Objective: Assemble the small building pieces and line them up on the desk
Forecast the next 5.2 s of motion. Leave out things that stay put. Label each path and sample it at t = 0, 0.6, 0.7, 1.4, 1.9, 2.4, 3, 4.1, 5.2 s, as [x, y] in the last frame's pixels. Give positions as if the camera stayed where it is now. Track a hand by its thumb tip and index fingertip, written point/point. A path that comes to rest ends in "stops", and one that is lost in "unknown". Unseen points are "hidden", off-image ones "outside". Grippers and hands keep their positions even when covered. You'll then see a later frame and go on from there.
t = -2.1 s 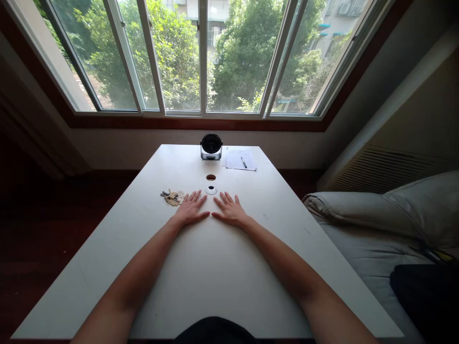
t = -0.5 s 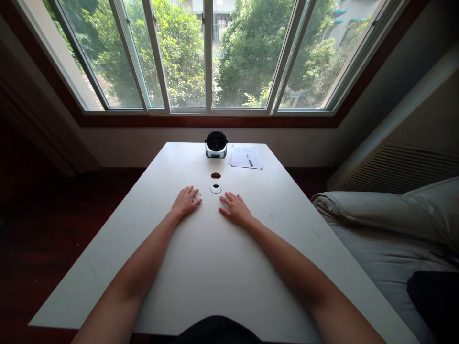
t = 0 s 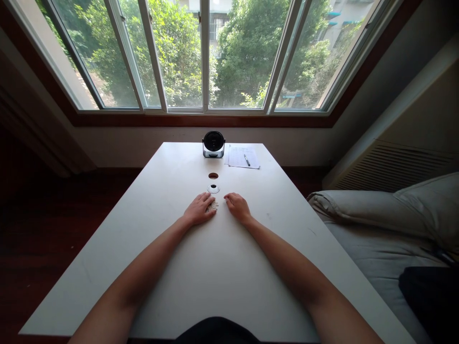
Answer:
small cream building plate: hidden hidden hidden hidden [221, 205] [231, 197] [232, 186] [226, 190] [227, 184]
left hand: [215, 211]/[216, 199] [209, 210]/[209, 196] [209, 210]/[210, 197] [204, 201]/[207, 202] stops
right hand: [228, 198]/[224, 197] [223, 205]/[219, 202] [222, 206]/[217, 205] [224, 207]/[221, 206] [223, 208]/[223, 205] [234, 196]/[234, 196] [234, 186]/[232, 186] [229, 191]/[229, 189] [222, 197]/[219, 194]

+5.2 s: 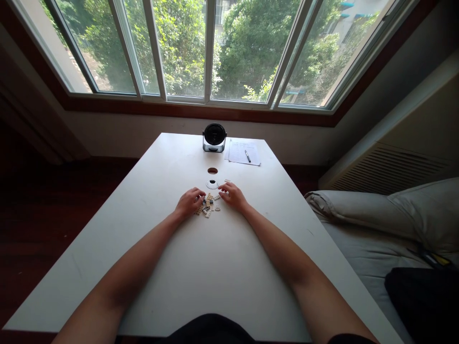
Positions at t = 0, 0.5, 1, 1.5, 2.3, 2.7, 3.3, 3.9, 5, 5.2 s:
small cream building strip: [217, 198] [217, 198] [217, 199] [219, 197] [228, 184] hidden hidden [230, 184] stops
left hand: [204, 198]/[207, 198] [204, 198]/[207, 198] [205, 201]/[208, 197] [212, 210]/[215, 195] [202, 198]/[204, 198] [209, 204]/[209, 204] [215, 212]/[216, 209] [220, 212]/[216, 209] [208, 198]/[209, 199] [210, 198]/[210, 196]
right hand: [222, 194]/[219, 190] [220, 200]/[218, 198] [220, 199]/[219, 198] [221, 198]/[221, 197] [230, 186]/[231, 186] [229, 189]/[226, 189] [224, 192]/[223, 193] [222, 193]/[221, 195] [213, 195]/[214, 200] [214, 195]/[214, 198]

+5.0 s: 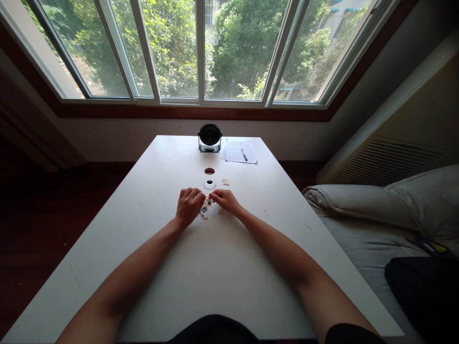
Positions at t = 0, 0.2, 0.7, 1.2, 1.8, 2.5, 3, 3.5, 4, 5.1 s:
small cream building strip: [207, 196] [208, 194] [207, 195] [208, 195] [208, 194] [206, 196] [207, 193] [207, 194] [226, 181] [226, 182]
right hand: [210, 195]/[211, 200] [210, 195]/[211, 198] [210, 195]/[208, 197] [210, 195]/[211, 194] [211, 195]/[211, 192] [209, 197]/[210, 196] [210, 197]/[210, 197] [210, 198]/[207, 194] [229, 184]/[228, 182] [227, 183]/[228, 181]

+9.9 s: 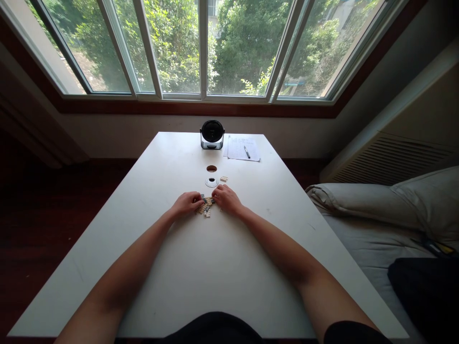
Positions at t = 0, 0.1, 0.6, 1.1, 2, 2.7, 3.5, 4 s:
thin tan building strip: hidden hidden [209, 198] [207, 195] [207, 193] [207, 193] [207, 194] [235, 180]
left hand: [203, 202]/[200, 204] [202, 197]/[200, 200] [204, 199]/[206, 201] [203, 194]/[205, 198] stops
right hand: [214, 198]/[213, 198] [214, 197]/[213, 198] [213, 198]/[213, 199] [212, 194]/[210, 196] [212, 193]/[211, 192] [211, 194]/[210, 193] [210, 195]/[208, 195] [239, 179]/[238, 179]

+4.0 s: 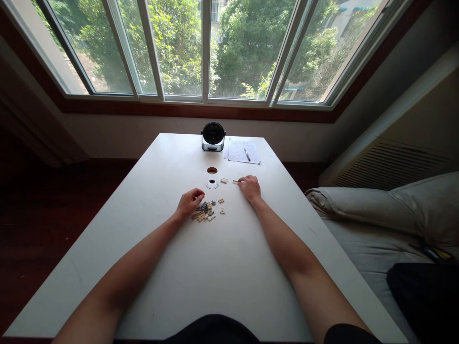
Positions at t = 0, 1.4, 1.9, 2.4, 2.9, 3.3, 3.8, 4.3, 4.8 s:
left hand: [205, 196]/[205, 197] [204, 196]/[206, 198] [204, 197]/[206, 198] [204, 197]/[206, 198] [204, 196]/[206, 198] [204, 197]/[206, 198] [204, 197]/[206, 198] [203, 213]/[199, 213] [203, 215]/[201, 215]

